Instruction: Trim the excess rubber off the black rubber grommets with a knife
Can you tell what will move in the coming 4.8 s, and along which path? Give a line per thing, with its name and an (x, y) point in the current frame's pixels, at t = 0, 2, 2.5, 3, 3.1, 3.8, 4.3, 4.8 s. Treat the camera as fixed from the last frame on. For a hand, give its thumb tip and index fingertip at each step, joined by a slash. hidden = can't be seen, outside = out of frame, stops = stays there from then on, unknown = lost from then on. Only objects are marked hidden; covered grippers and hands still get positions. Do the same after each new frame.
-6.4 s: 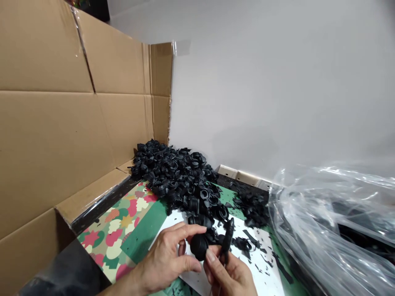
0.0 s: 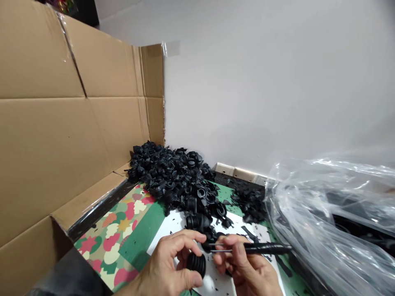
black ribbed rubber grommet: (196, 264) (194, 258) (191, 254) (190, 251) stops
black-handled trimming knife: (252, 249) (273, 267) (248, 253) (234, 246) (224, 247) (220, 246) stops
left hand: (198, 281)/(201, 261) (197, 269)/(198, 255) (194, 266)/(196, 253) (194, 262)/(196, 250) (193, 262)/(196, 251) (192, 263)/(193, 244) (194, 257)/(192, 242) (191, 257)/(193, 244)
right hand: (236, 240)/(225, 243) (235, 241)/(233, 245) (221, 246)/(217, 247) (214, 242)/(212, 250) (206, 245)/(204, 251) (203, 251)/(203, 261) stops

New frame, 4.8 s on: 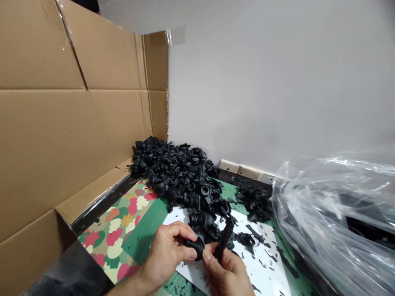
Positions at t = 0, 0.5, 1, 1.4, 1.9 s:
black-handled trimming knife: (223, 243) (223, 244) (230, 249) (222, 255) (227, 251)

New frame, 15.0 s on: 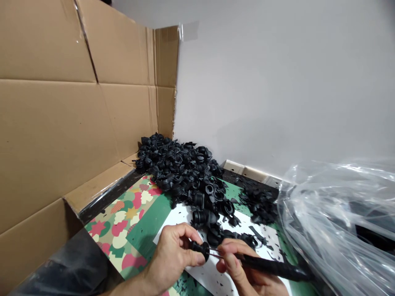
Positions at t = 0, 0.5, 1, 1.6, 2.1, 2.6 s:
black ribbed rubber grommet: (199, 249) (200, 251) (199, 255) (198, 247) (195, 242) (193, 241)
black-handled trimming knife: hidden hidden (278, 274) (270, 260) (244, 242) (232, 238)
left hand: (203, 262)/(200, 247) (205, 265)/(202, 250) (202, 269)/(203, 255) (200, 261)/(199, 240) (198, 256)/(195, 236) (195, 255)/(195, 237)

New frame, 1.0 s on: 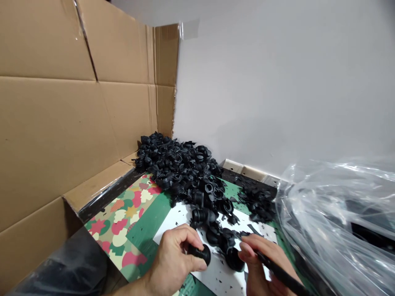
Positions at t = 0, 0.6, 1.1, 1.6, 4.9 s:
black ribbed rubber grommet: (200, 253) (198, 245) (196, 241) (194, 240) (202, 247)
black-handled trimming knife: (278, 271) (270, 258) (244, 240) (233, 237) (241, 253)
left hand: (203, 267)/(203, 254) (201, 259)/(199, 239) (198, 254)/(196, 234) (195, 253)/(195, 236) (207, 260)/(204, 249)
right hand: (245, 244)/(243, 244) (240, 245)/(234, 245) (230, 241)/(222, 244) (217, 237)/(214, 241) (228, 248)/(219, 253)

